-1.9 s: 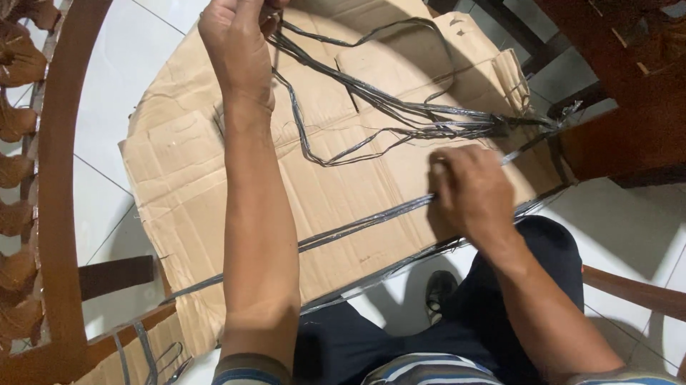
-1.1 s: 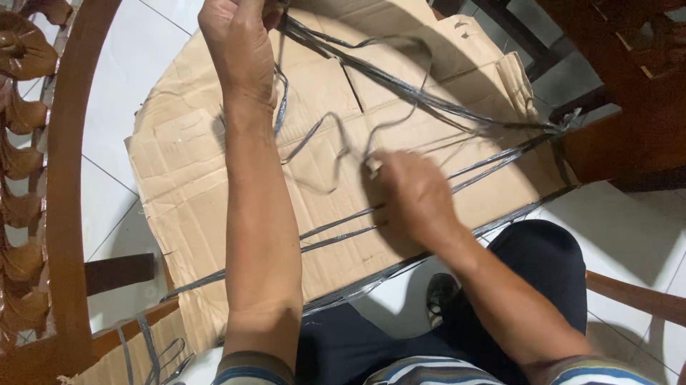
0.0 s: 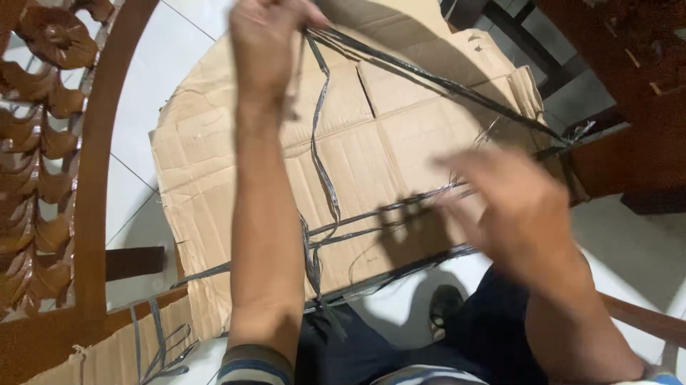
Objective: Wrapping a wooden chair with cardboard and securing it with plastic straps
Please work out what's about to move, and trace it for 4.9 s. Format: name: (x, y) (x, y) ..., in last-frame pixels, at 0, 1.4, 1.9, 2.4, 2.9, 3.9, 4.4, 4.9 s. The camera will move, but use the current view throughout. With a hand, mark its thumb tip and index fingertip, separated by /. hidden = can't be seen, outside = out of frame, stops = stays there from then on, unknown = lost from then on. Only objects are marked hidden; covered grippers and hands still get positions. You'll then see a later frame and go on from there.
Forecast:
black plastic strap: (319, 107) (341, 37) (352, 2) (402, 39) (452, 69) (390, 42) (390, 43) (353, 79)
left hand: outside (263, 45)/(271, 48) (178, 56)/(167, 50) (370, 49)/(382, 13) (456, 114)/(456, 122) (337, 113)/(330, 95) (295, 38)/(266, 18) (294, 44)/(276, 33)
right hand: (439, 188)/(442, 166) outside/(418, 11) (447, 1)/outside outside outside (396, 44)/(390, 15) (400, 53)/(392, 28) (363, 95)/(357, 96)

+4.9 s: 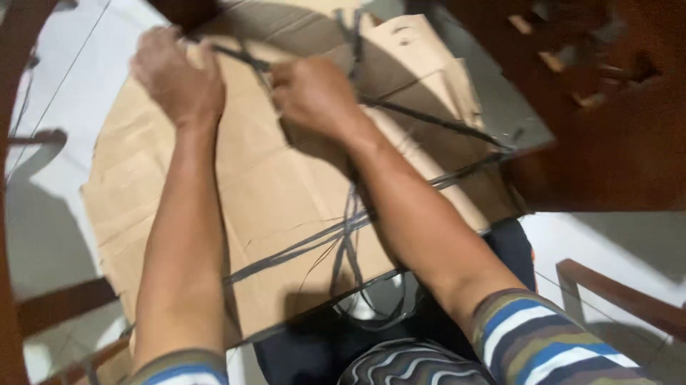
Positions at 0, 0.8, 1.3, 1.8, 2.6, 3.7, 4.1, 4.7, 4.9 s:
black plastic strap: (268, 75) (274, 204) (343, 237) (304, 297) (263, 361) outside outside (218, 377) outside
left hand: (205, 43)/(179, 35) (294, 239)/(311, 233) (372, 381)/outside outside outside outside outside outside outside
right hand: (282, 91)/(278, 92) (221, 129)/(196, 107) (354, 261)/(323, 230) (340, 355)/(313, 334) outside (461, 188)/(465, 195) (440, 201)/(445, 203) outside outside

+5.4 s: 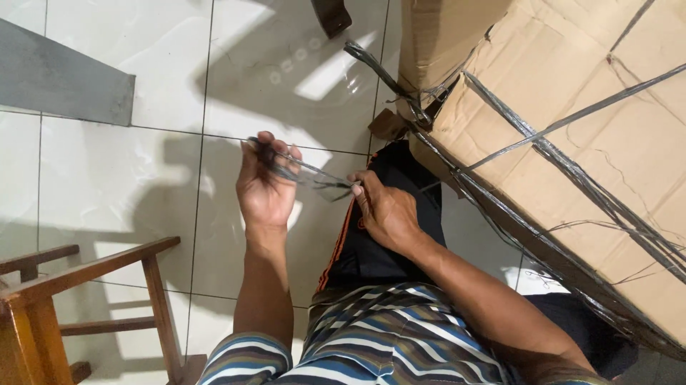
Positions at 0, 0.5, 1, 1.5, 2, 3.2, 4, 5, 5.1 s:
black plastic strap: (316, 174) (336, 176) (340, 173) (332, 149) (408, 118) (589, 100) (667, 132) outside outside
left hand: (244, 147)/(253, 139) (326, 173)/(341, 167) (328, 181)/(336, 178) (304, 109)/(315, 122) (371, 35)/(387, 20) (382, 144)/(382, 155) (599, 131)/(615, 109) outside outside
right hand: (357, 188)/(354, 179) (331, 185)/(329, 178) (348, 162)/(345, 169) (404, 181)/(396, 165) (478, 161)/(468, 152) outside outside outside outside

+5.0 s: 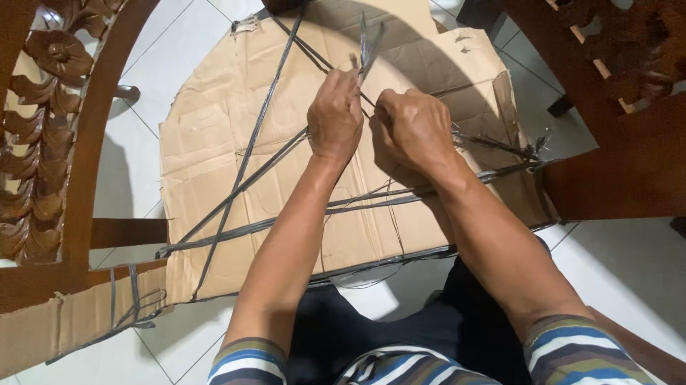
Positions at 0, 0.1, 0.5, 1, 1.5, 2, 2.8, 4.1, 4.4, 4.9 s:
black plastic strap: (300, 139) (300, 140) (323, 185) (278, 95) (282, 96) (317, 103) (377, 91) (379, 116) stops
left hand: (355, 83)/(359, 73) (357, 85)/(359, 81) (380, 133)/(384, 125) (280, 107)/(280, 109) (280, 105)/(280, 113) (312, 116)/(319, 114) (367, 101)/(369, 104) (369, 111)/(369, 114) (378, 115)/(377, 114) (373, 115)/(372, 117)
right hand: (385, 114)/(388, 115) (385, 112)/(386, 111) (394, 89)/(403, 105) (389, 109)/(387, 108) (383, 86)/(384, 96) (372, 74)/(376, 83) (408, 79)/(381, 47) (399, 88)/(394, 77) (397, 216)/(393, 185) (386, 262)/(374, 262)

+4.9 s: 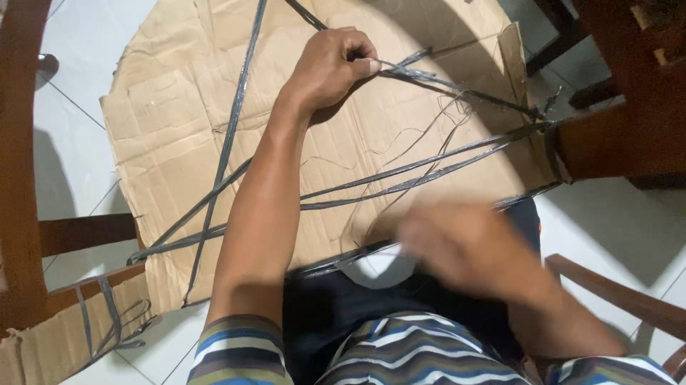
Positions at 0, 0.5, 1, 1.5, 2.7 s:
black plastic strap: (386, 67) (374, 74) (372, 72) (355, 80) (353, 86)
left hand: (374, 69)/(373, 72) (365, 66)/(363, 72) (367, 61)/(364, 71) (357, 61)/(362, 70) (354, 65)/(346, 55)
right hand: (410, 233)/(396, 233) (375, 90)/(386, 78) (373, 78)/(379, 79) (359, 98)/(348, 105) (361, 100)/(363, 82)

